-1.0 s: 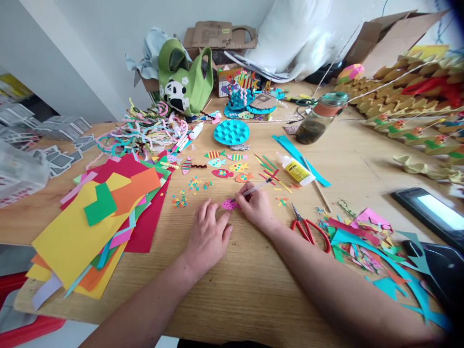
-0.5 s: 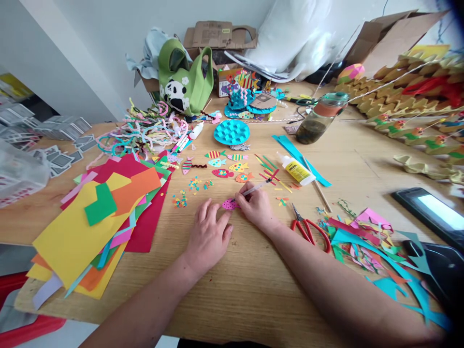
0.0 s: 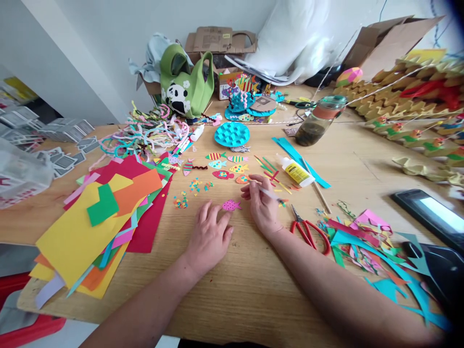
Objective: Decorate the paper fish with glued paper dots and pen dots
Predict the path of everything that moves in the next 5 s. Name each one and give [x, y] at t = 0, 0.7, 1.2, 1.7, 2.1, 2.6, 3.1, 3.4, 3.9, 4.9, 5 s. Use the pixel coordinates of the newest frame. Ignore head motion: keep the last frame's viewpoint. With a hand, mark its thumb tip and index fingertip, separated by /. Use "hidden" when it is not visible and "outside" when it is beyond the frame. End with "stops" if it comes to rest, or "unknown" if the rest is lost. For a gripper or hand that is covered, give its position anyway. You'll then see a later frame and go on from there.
black gel pen with translucent barrel: [264, 190] [244, 197] [245, 196] [245, 196] [246, 196] [246, 198] [245, 201] [245, 201] [242, 201] [268, 194] [268, 194]
left hand: [230, 227]/[232, 212] [229, 227]/[229, 214] [229, 226]/[230, 214] [229, 226]/[231, 214] [218, 212]/[217, 198] [217, 208]/[218, 211] [217, 209]/[218, 215] [219, 213]/[220, 219] [214, 214]/[219, 213] [226, 218]/[229, 218] [226, 217]/[229, 218]
right hand: [250, 185]/[247, 183] [241, 201]/[236, 193] [241, 200]/[236, 192] [243, 202]/[236, 193] [240, 197]/[236, 193] [232, 200]/[236, 193] [231, 201]/[236, 194] [233, 200]/[236, 195] [236, 199]/[235, 198] [262, 183]/[247, 188] [257, 185]/[247, 191]

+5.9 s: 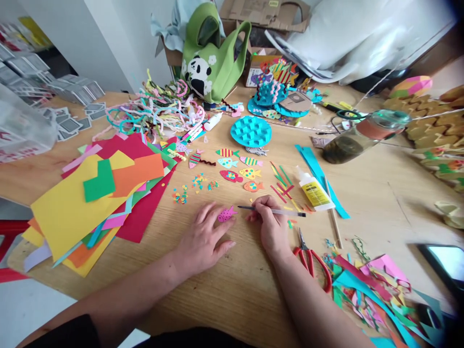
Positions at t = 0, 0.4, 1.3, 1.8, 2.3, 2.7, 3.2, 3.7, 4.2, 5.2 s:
black gel pen with translucent barrel: [273, 211] [273, 210] [265, 215] [263, 214] [264, 214] [260, 214] [259, 213] [259, 213] [260, 214] [263, 214]
left hand: [232, 242]/[236, 222] [230, 238]/[234, 221] [228, 235]/[233, 217] stops
right hand: [256, 203]/[255, 208] [255, 202]/[255, 209] [248, 207]/[251, 216] [247, 206]/[250, 214] [247, 205]/[251, 214] [244, 207]/[248, 214] [243, 206]/[247, 214] [243, 206]/[247, 214] [244, 207]/[247, 215] [247, 207]/[250, 216]

